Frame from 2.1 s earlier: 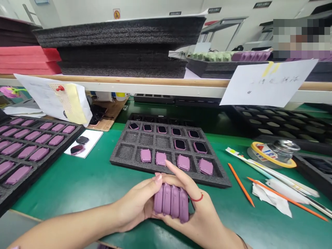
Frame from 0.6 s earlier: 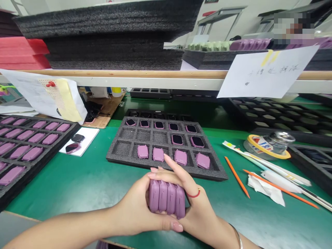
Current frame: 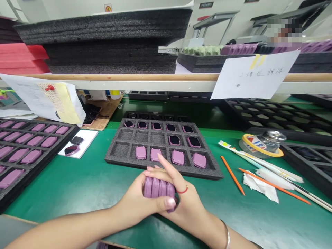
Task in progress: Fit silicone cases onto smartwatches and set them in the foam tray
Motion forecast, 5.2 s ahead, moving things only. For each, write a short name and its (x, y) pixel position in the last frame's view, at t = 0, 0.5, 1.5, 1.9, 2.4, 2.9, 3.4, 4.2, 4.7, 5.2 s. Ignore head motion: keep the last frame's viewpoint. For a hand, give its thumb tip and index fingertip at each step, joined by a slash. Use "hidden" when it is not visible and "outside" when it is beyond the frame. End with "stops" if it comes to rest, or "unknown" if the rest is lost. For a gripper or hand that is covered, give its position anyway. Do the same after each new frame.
purple smartwatch: (171, 192) (173, 195) (180, 200) (172, 203) (172, 202) (178, 199) (177, 197) (180, 195) (177, 198) (172, 198)
purple smartwatch: (163, 189) (165, 192) (171, 197) (164, 199) (164, 200) (169, 197) (169, 192) (172, 193) (169, 195) (164, 195)
purple smartwatch: (155, 187) (157, 190) (163, 195) (156, 196) (155, 200) (161, 195) (161, 187) (164, 189) (161, 188) (156, 193)
purple smartwatch: (148, 187) (149, 189) (154, 195) (148, 194) (146, 202) (152, 194) (153, 187) (155, 185) (153, 188) (148, 191)
left hand: (179, 205)/(166, 179) (182, 220)/(165, 176) (153, 169)/(166, 176) (184, 221)/(176, 200) (174, 217)/(175, 189) (178, 231)/(163, 158) (175, 201)/(173, 186) (167, 197)/(170, 180) (172, 198)/(168, 180) (179, 213)/(171, 185)
right hand: (149, 200)/(152, 164) (149, 201)/(151, 165) (151, 208)/(166, 155) (151, 207)/(159, 164) (181, 172)/(162, 151) (148, 214)/(167, 152) (153, 197)/(168, 157) (153, 198)/(170, 153) (153, 199)/(158, 166) (150, 204)/(159, 162)

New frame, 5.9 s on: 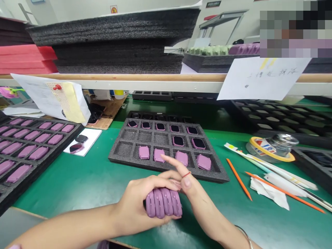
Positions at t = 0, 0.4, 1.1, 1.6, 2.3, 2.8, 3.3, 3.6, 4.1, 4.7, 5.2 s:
purple smartwatch: (176, 203) (177, 201) (164, 186) (166, 198) (164, 190) (162, 190) (177, 161) (171, 160) stops
purple smartwatch: (168, 202) (170, 202) (157, 192) (154, 197) (154, 193) (150, 194) (151, 182) (157, 187) (161, 193) (159, 190) (163, 196)
purple smartwatch: (159, 203) (161, 203) (150, 192) (148, 182) (148, 179) (145, 196) (144, 186) (148, 189) (151, 193) (148, 192) (151, 183)
purple smartwatch: (150, 205) (153, 208) (143, 178) (142, 182) (142, 180) (141, 178) (140, 187) (143, 191) (145, 195) (143, 193) (144, 184)
left hand: (178, 220)/(178, 191) (181, 229)/(184, 188) (160, 175)/(171, 179) (153, 182)/(173, 183) (154, 181)/(167, 180) (153, 169)/(171, 188) (154, 165)/(160, 175) (153, 163)/(166, 182) (157, 168)/(170, 184) (155, 167)/(168, 181) (160, 176)/(165, 188)
right hand: (181, 176)/(163, 155) (152, 222)/(158, 158) (165, 194)/(172, 190) (202, 167)/(207, 161) unknown

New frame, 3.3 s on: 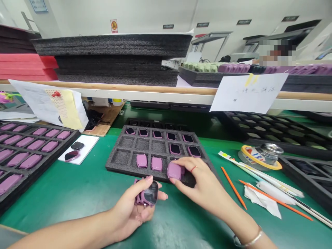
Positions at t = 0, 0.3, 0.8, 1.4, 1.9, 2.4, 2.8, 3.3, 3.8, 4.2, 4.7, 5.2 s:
purple smartwatch: (150, 193) (156, 198) (161, 205) (159, 202) (163, 208) (175, 184) (173, 171) stops
purple smartwatch: (143, 197) (146, 200) (150, 205) (147, 203) (150, 193) (150, 197) (153, 200) (161, 203) (159, 204) (159, 203) (159, 204) (164, 200)
purple smartwatch: (138, 198) (142, 203) (144, 206) (142, 204) (144, 195) (141, 191) (141, 192) (148, 208) (146, 207) (145, 207) (147, 207) (149, 206)
left hand: (152, 174)/(159, 185) (152, 172)/(165, 193) (156, 178)/(169, 195) (154, 177)/(166, 191) (160, 187)/(164, 199) (161, 186)/(157, 190) (157, 176)/(164, 197) (156, 176)/(168, 203) (153, 175)/(174, 200) (153, 175)/(168, 198) (158, 181)/(166, 202) (159, 180)/(162, 196)
right hand: (175, 175)/(174, 162) (161, 208)/(165, 186) (188, 176)/(188, 186) (186, 224)/(169, 217) (155, 222)/(157, 187) (171, 189)/(171, 171) (172, 175)/(173, 159) (169, 196)/(170, 204) (194, 175)/(196, 170) (181, 217)/(168, 212) (155, 229)/(157, 190) (165, 205)/(162, 181)

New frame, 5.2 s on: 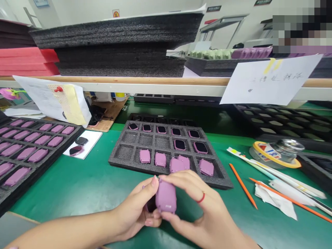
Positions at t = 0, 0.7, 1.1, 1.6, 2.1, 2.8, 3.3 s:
purple smartwatch: (167, 197) (178, 164) (178, 164) (178, 164) (178, 164) (178, 164) hidden
purple smartwatch: (151, 202) (161, 200) (162, 198) (162, 200) (162, 199) (162, 204) (180, 162)
left hand: (162, 177)/(165, 192) (158, 170)/(173, 199) (159, 171)/(170, 193) (159, 170)/(172, 194) (160, 171)/(171, 194) (155, 167)/(171, 200) (170, 181)/(170, 207)
right hand: (168, 201)/(165, 177) (163, 216)/(168, 191) (170, 195)/(173, 202) (200, 176)/(205, 169) (188, 225)/(168, 211) (157, 216)/(160, 186) (180, 166)/(180, 153)

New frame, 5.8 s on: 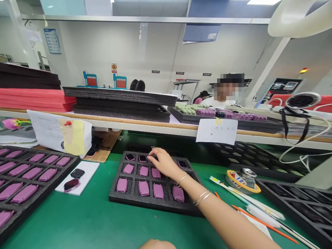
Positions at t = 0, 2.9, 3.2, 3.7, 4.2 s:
stack of purple smartwatches: hidden (171, 157) (172, 219) (176, 223) (173, 224)
right hand: (148, 160)/(149, 156) (164, 163)/(164, 154) (166, 227)/(159, 198) (166, 235)/(173, 182) (162, 244)/(166, 181)

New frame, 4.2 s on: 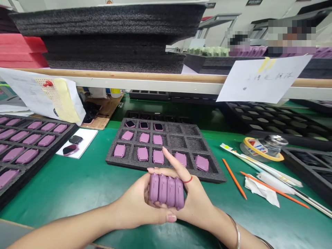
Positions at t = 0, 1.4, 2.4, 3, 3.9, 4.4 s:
stack of purple smartwatches: (167, 191) (165, 198) (160, 199) (167, 194) stops
left hand: (181, 219)/(172, 185) (184, 224)/(178, 193) (172, 212)/(175, 187) (174, 216)/(171, 169) (184, 223)/(179, 190) (181, 219)/(173, 184)
right hand: (154, 205)/(164, 149) (152, 213)/(159, 161) (180, 166)/(156, 154) (149, 210)/(163, 151) (153, 209)/(161, 162) (154, 207)/(163, 160)

